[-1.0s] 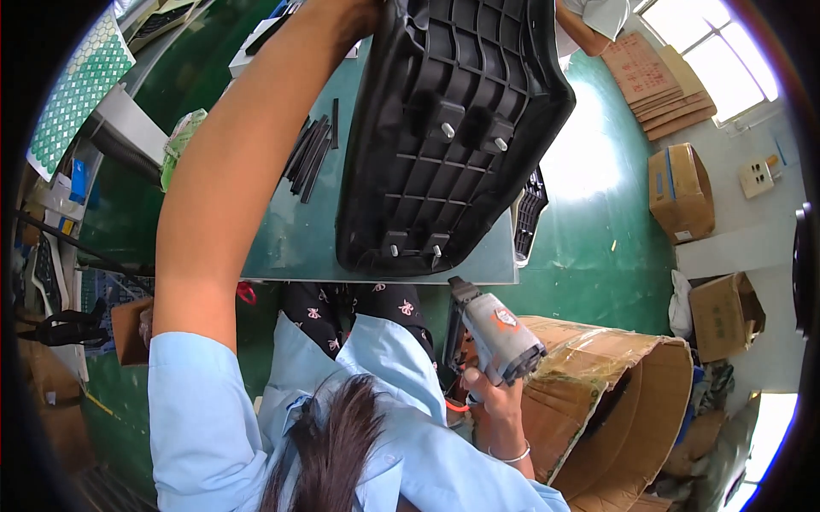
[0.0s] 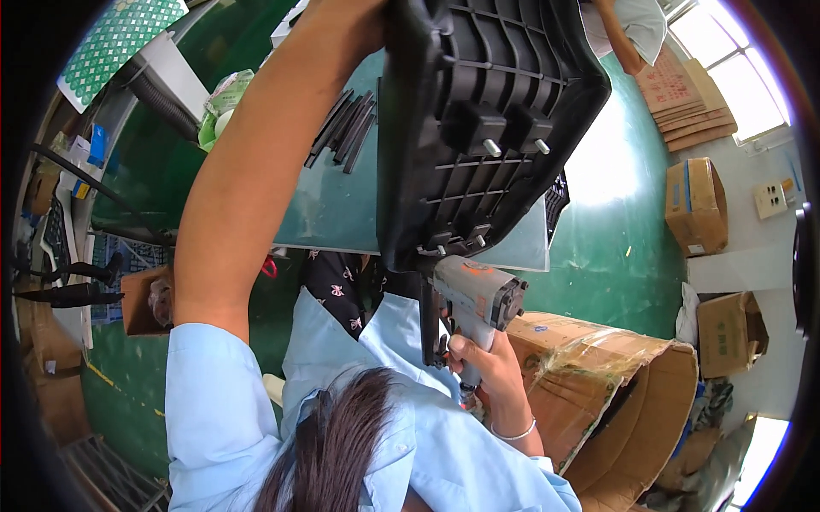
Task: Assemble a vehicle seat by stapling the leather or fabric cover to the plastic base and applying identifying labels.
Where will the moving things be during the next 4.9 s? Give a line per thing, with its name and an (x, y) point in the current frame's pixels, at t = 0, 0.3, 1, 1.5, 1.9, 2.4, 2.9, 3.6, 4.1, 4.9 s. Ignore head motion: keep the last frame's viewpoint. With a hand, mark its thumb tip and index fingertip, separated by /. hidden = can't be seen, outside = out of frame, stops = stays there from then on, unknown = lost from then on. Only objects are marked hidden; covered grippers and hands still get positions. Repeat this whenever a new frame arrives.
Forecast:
black vehicle seat: (487, 83) (446, 68) (376, 87) (367, 97) (364, 128) (366, 146) (386, 154) (429, 197) (437, 208) (432, 215)
gray pneumatic staple gun: (471, 301) (509, 304) (522, 293) (522, 295) (533, 295) (522, 294) (516, 313) (532, 274) (539, 295) (505, 287)
left hand: outside outside (265, 53)/(269, 42) (244, 71)/(251, 61) (251, 121)/(256, 112) (283, 159)/(274, 142) (328, 183)/(308, 161) (330, 334)/(333, 322) (297, 294)/(275, 253) (319, 311)/(293, 268)
right hand: (453, 342)/(451, 323) (489, 340)/(483, 315) (507, 324)/(495, 304) (503, 328)/(494, 314) (520, 327)/(499, 306) (504, 334)/(486, 308) (492, 357)/(479, 322) (509, 315)/(514, 303) (514, 327)/(521, 316) (480, 329)/(487, 317)

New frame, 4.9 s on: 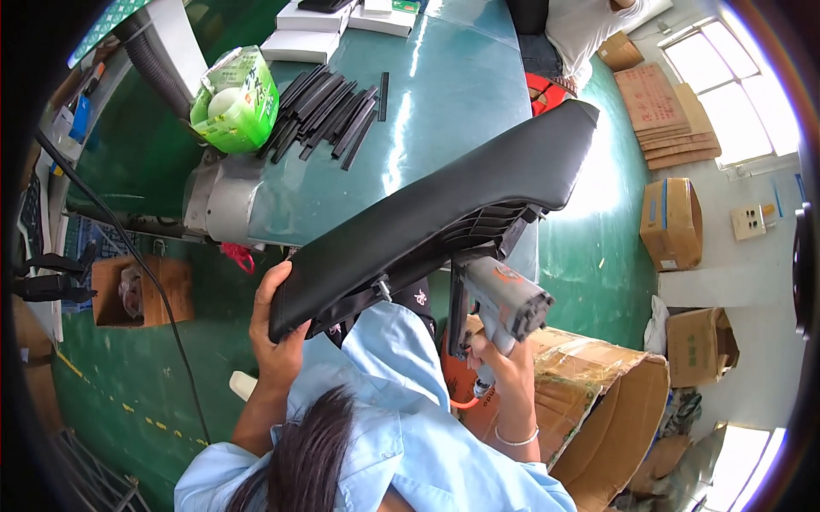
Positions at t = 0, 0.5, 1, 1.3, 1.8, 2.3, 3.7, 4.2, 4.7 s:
black vehicle seat: (436, 220) (435, 218) (429, 219) (421, 216) (417, 219) (418, 222) (539, 134) (540, 141) (488, 123)
gray pneumatic staple gun: (500, 297) (503, 293) (480, 314) (463, 322) (428, 338) (409, 348) (487, 303) (482, 310) (474, 313)
left hand: (310, 314)/(284, 266) (310, 316)/(287, 267) (312, 309)/(287, 261) (309, 299)/(288, 255) (328, 293)/(304, 250) (327, 295)/(311, 241) (508, 112)/(518, 30) (502, 106)/(476, 22) (442, 106)/(403, 40)
right hand: (474, 338)/(479, 325) (476, 327)/(481, 326) (459, 354)/(462, 335) (441, 369)/(447, 348) (411, 389)/(419, 367) (400, 397)/(410, 383) (460, 345)/(467, 335) (457, 350)/(459, 336) (455, 352)/(448, 329)

